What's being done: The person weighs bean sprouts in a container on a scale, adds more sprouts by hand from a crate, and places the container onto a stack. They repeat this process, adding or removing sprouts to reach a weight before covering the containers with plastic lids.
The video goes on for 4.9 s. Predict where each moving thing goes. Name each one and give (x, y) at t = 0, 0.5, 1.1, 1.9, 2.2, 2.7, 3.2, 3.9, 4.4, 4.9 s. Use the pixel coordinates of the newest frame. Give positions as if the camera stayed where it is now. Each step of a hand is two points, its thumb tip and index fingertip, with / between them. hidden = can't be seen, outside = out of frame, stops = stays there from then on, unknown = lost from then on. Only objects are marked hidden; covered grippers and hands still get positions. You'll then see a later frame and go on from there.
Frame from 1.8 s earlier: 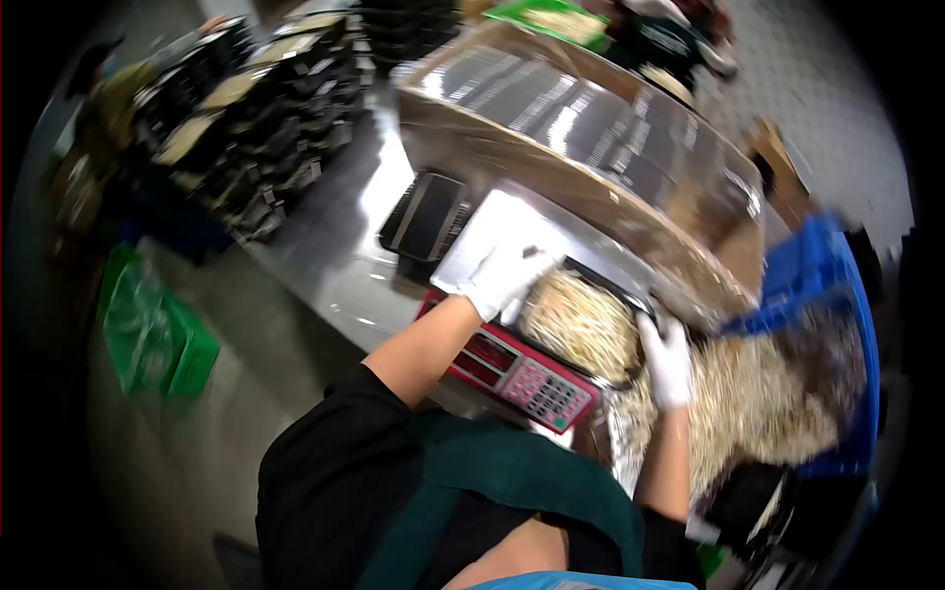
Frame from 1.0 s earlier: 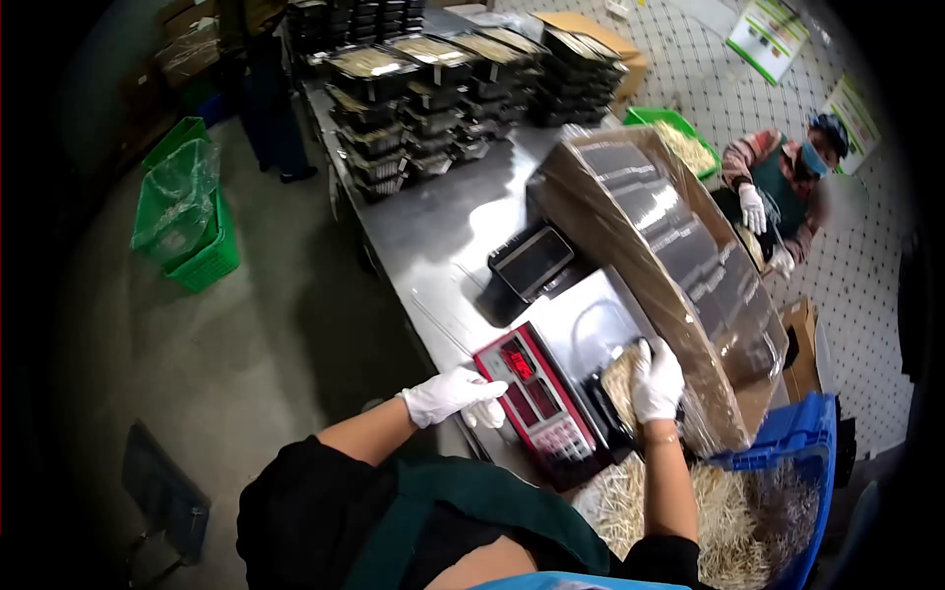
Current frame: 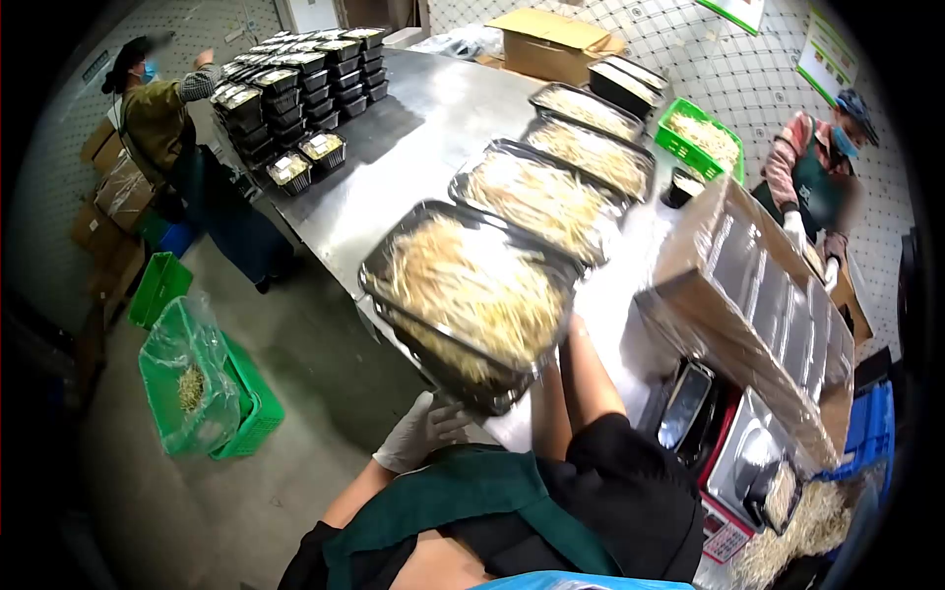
black plastic tray of bean sprouts: (777, 496) (777, 496) (777, 496) (777, 496) (781, 490) (664, 440) (556, 397) (561, 296) (581, 217) (572, 217)
left hand: (426, 392)/(454, 400) (449, 379)/(458, 360) (375, 329)/(390, 326) (369, 333)/(378, 336) (457, 404)/(468, 421) (589, 506)/(594, 512) (518, 400)/(526, 417) (562, 332)/(566, 343) (373, 345)/(387, 345) unknown
right hand: (576, 263)/(583, 258) (646, 256)/(650, 254) (640, 225)/(646, 225) (549, 247)/(559, 241) (772, 486)/(789, 468) (640, 483)/(646, 468) (557, 362)/(567, 350) (574, 325)/(579, 292) (546, 227)/(565, 211) (537, 212)/(544, 211)

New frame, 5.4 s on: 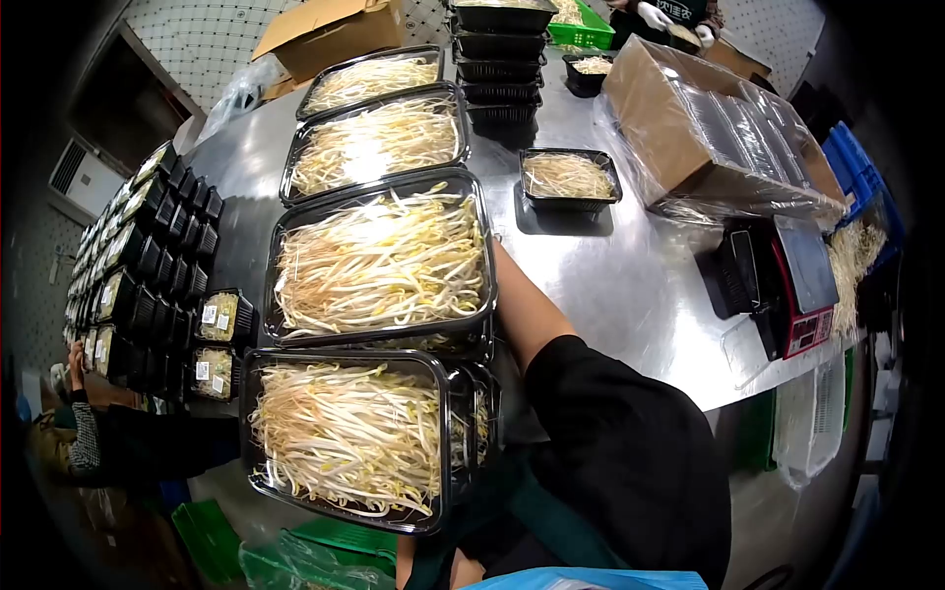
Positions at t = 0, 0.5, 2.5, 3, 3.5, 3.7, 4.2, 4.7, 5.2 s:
black plastic tray of bean sprouts: hidden hidden (873, 299) (873, 299) (873, 299) (874, 295) (867, 284) (832, 276) (832, 276)
right hand: (442, 192)/(444, 176) (433, 197)/(432, 189) (836, 408)/(836, 386) (843, 362)/(849, 364) (871, 304)/(878, 297) (881, 308)/(883, 305) (877, 310)/(880, 304) (837, 306)/(842, 275) (840, 330)/(845, 287)

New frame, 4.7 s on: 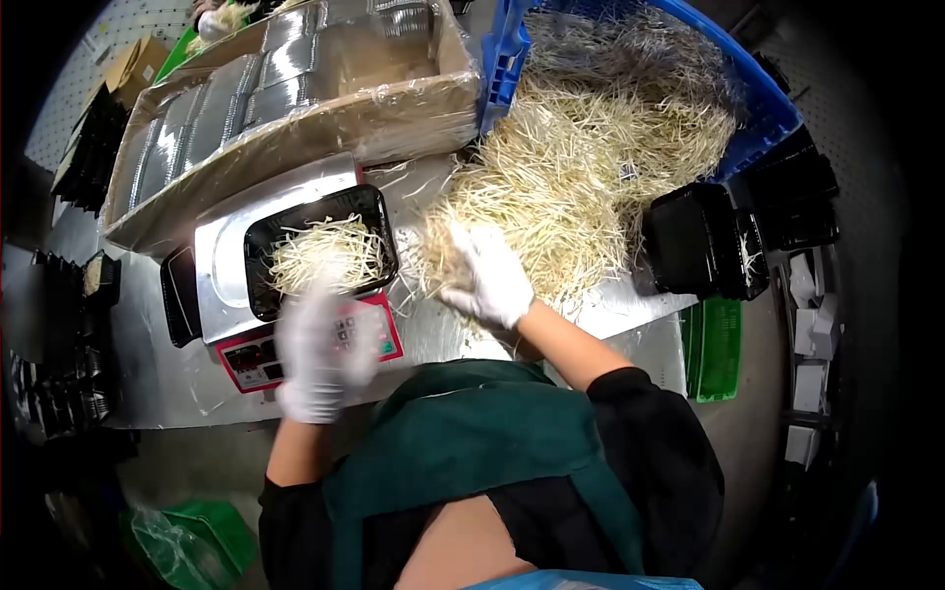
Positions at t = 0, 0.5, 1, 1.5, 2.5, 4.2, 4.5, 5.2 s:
black plastic tray of bean sprouts: (322, 252) (322, 252) (322, 252) (322, 252) (322, 252) (302, 275) (289, 283) (286, 282)
handful of bean sprouts: hidden hidden (495, 257) (548, 206) (463, 243) (315, 267) (292, 278) hidden
handful of bean sprouts: hidden hidden hidden hidden hidden hidden (446, 235) (304, 268)
left hand: (361, 311)/(344, 257) (467, 319)/(480, 231) (471, 277)/(455, 213) (451, 265)/(453, 225) (305, 285)/(284, 256) (316, 303)/(278, 234) (300, 318)/(258, 229) (303, 301)/(272, 230)
right hand: (449, 286)/(462, 218) (499, 325)/(514, 235) (510, 295)/(518, 218) (568, 220)/(554, 178) (474, 269)/(480, 206) (354, 246)/(345, 221) (472, 253)/(449, 233) (330, 252)/(313, 228)

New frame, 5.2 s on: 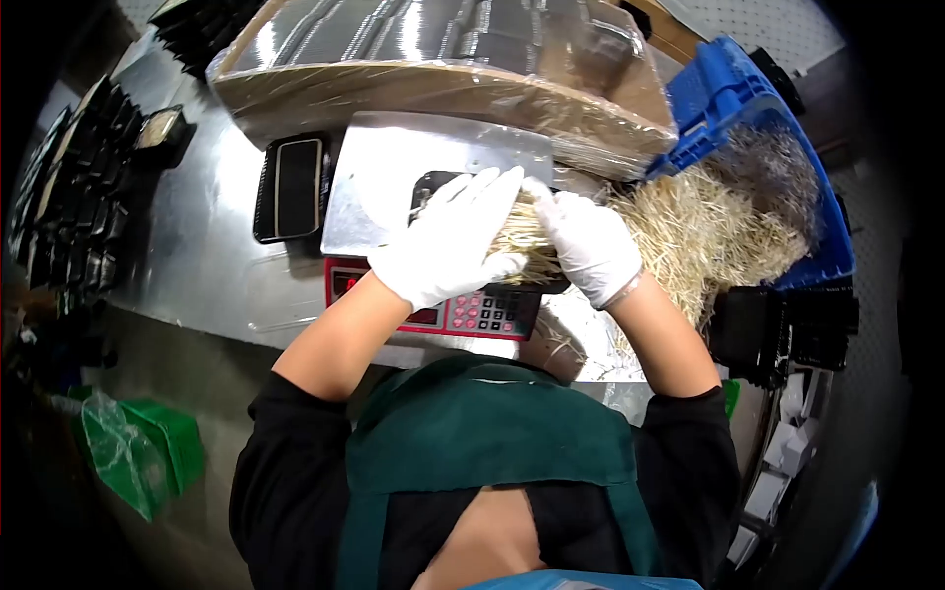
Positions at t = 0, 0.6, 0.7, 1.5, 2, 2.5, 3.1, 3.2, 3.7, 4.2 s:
black plastic tray of bean sprouts: (492, 232) (496, 215) (496, 215) (493, 212) (502, 198) (510, 219) (492, 218) stops
clear plastic lid: hidden hidden hidden hidden (548, 44) (526, 113) (494, 214) stops
left hand: (517, 261)/(518, 178) (400, 191)/(368, 113) (322, 180)/(304, 141) (503, 255)/(500, 161) (508, 270)/(490, 136) (507, 258)/(496, 146) (430, 140)/(439, 131) (432, 163)/(430, 153) (415, 202)/(414, 220) (503, 300)/(511, 312)
right hand: (548, 226)/(536, 195) (603, 304)/(619, 267) (637, 279)/(633, 275) (536, 131)/(552, 122) (614, 45)/(598, 52) (576, 208)/(557, 198) (558, 178)/(551, 163) (557, 182)/(549, 166) (569, 236)/(561, 255) (474, 129)/(495, 77)

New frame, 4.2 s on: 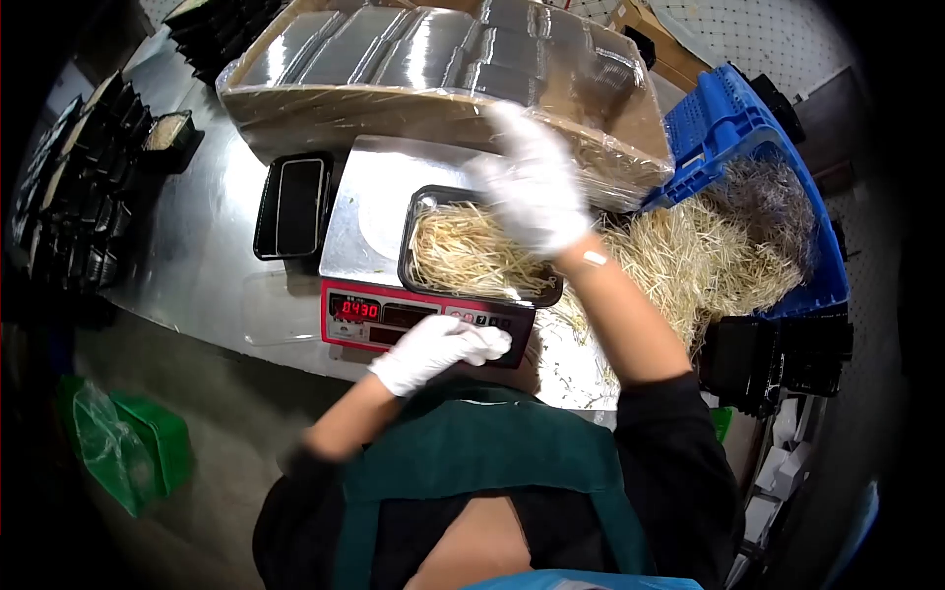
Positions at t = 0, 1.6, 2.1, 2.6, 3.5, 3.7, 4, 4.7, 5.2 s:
black plastic tray of bean sprouts: (481, 248) (157, 135) (163, 118) stops
black plastic tray of bean sprouts: (741, 363) (468, 197) (418, 211) stops
clear plastic lid: (481, 245) (153, 132) (160, 114) stops
handful of bean sprouts: hidden hidden hidden hidden hidden (626, 311) (616, 315) (607, 314) (572, 305)
left hand: (492, 332)/(500, 342) (154, 133)/(159, 138) (181, 137)/(178, 141) (573, 367)/(602, 337) (594, 338)/(635, 298) (603, 338)/(623, 276) (581, 341)/(614, 276) (573, 353)/(599, 292) (573, 394)/(572, 386)
right hand: (471, 166)/(494, 113) (533, 283)/(509, 260) (512, 295)/(570, 240) (616, 278)/(670, 237) (590, 333)/(594, 290) (624, 322)/(648, 272) (619, 340)/(643, 285) (616, 314)/(629, 267) (571, 345)/(598, 271)

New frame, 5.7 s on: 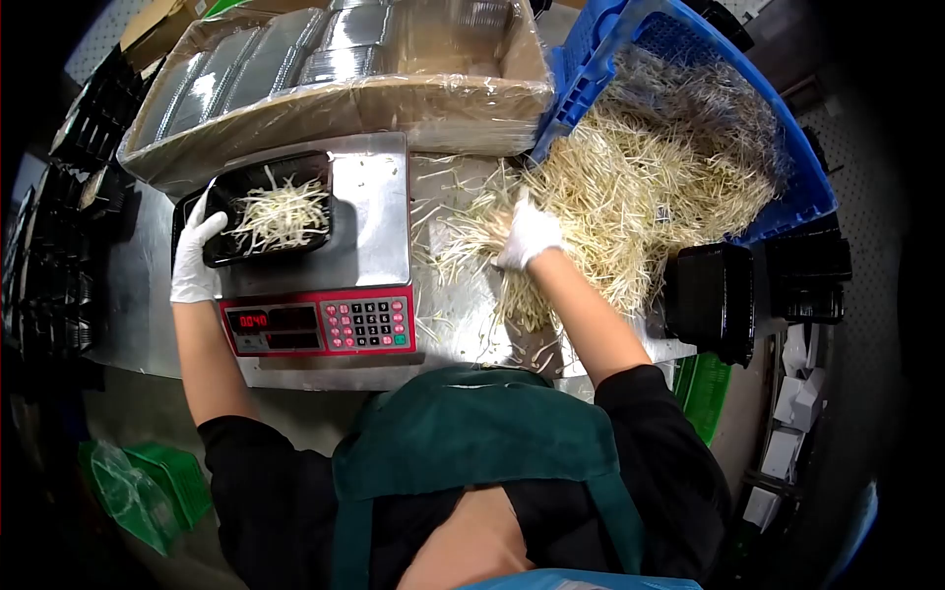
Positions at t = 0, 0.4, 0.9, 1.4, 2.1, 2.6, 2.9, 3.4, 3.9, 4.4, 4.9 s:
black plastic tray of bean sprouts: (266, 211) (349, 209) (480, 240) (323, 242) (322, 248) (284, 257) (270, 263) (299, 234) (266, 226) (236, 254) (317, 236)
clear plastic lid: hidden hidden hidden hidden hidden hidden hidden hidden (343, 70) (286, 282) (319, 233)
handful of bean sprouts: (490, 239) (496, 244) (496, 242) (357, 230) (351, 240) hidden hidden hidden hidden hidden hidden
left hand: (223, 217)/(225, 188) (284, 228)/(282, 197) (461, 218)/(456, 165) (262, 220)/(236, 186) (355, 266)/(318, 209) (213, 313)/(173, 266) (219, 277)/(207, 227) (330, 261)/(320, 206) (256, 276)/(219, 194) (244, 310)/(275, 266) (259, 231)/(257, 191)
right hand: (490, 263)/(530, 195) (518, 255)/(526, 219) (521, 226)/(509, 206) (285, 250)/(284, 225) (428, 228)/(408, 207) (358, 274)/(328, 194) (438, 195)/(435, 160) (298, 230)/(317, 181) (366, 58)/(377, 64) (340, 190)/(345, 147) (369, 176)/(369, 172)

